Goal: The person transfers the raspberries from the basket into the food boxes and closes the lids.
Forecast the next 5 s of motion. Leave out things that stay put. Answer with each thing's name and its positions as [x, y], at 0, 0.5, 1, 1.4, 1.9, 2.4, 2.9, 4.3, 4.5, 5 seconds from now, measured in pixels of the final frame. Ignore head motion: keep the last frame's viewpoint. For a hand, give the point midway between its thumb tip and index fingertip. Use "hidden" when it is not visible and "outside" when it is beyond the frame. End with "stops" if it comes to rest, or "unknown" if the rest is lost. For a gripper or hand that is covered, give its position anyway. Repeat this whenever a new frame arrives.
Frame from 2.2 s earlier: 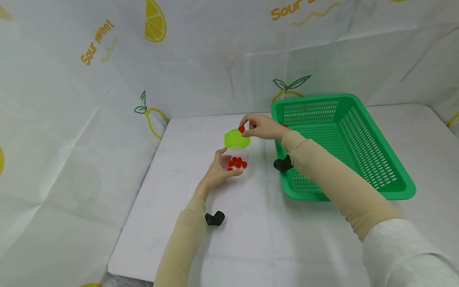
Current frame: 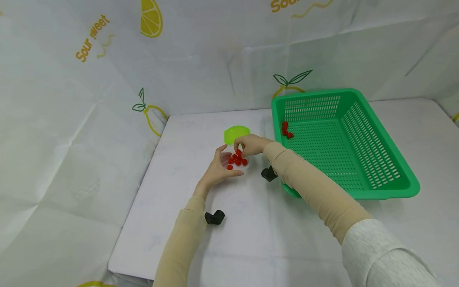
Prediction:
right hand: [245, 154] [245, 153] [245, 154] [245, 155] [248, 144] [259, 129] [276, 116] [294, 134] stops

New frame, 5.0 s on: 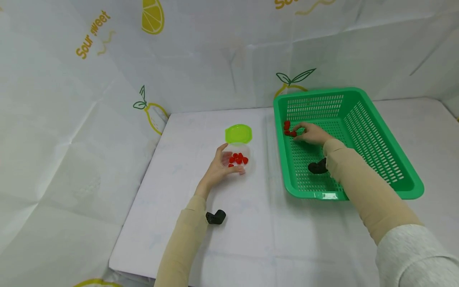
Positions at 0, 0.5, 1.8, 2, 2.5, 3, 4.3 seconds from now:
red raspberry: [293, 134] [295, 136] [295, 134] [297, 131] [288, 119] [263, 121] [234, 148]
right hand: [299, 134] [300, 137] [301, 135] [302, 132] [293, 121] [269, 123] [240, 150]

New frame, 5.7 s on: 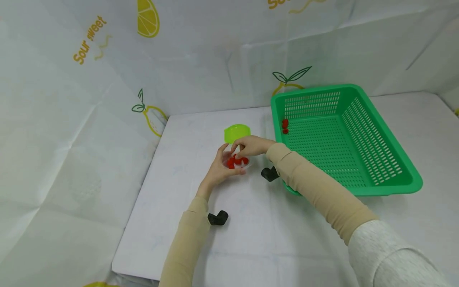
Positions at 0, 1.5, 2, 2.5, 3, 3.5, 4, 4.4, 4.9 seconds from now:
right hand: [239, 155] [239, 154] [241, 143] [257, 130] [279, 116] [290, 119] [290, 127] [291, 128] [290, 133]

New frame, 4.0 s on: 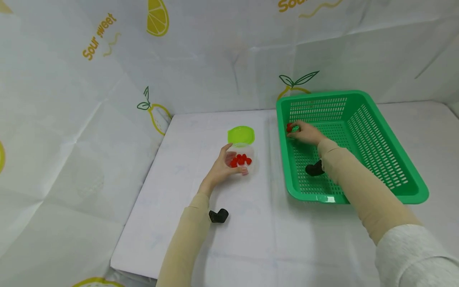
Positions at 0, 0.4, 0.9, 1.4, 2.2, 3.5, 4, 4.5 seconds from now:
red raspberry: [290, 135] [290, 135] [289, 136] [289, 137] [293, 130] [265, 125] [245, 133] [241, 145]
right hand: [295, 130] [296, 132] [295, 136] [295, 138] [299, 129] [270, 124] [250, 133] [245, 145]

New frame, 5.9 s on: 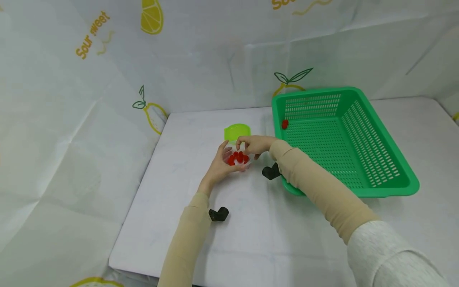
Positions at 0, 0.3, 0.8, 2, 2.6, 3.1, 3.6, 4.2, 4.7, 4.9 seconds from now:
red raspberry: [284, 127] [284, 127] [284, 127] [284, 127] [284, 127] [284, 126] [285, 128] [287, 129] [287, 121] [286, 116]
right hand: [246, 152] [246, 152] [243, 149] [291, 105] [291, 122] [290, 126] [291, 130] [293, 133] [294, 123] [293, 117]

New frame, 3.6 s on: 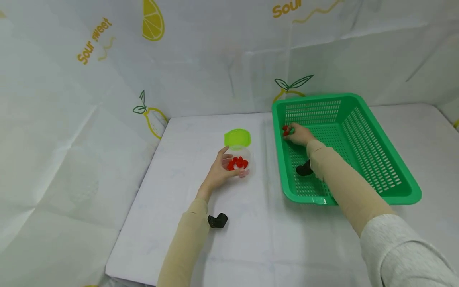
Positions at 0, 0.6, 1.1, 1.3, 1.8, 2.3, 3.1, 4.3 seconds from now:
red raspberry: [285, 133] [287, 134] [288, 127] [287, 121] [265, 124] [245, 140] [235, 158] [235, 163]
right hand: [292, 135] [293, 138] [294, 129] [293, 123] [271, 126] [252, 142] [241, 158] [241, 159]

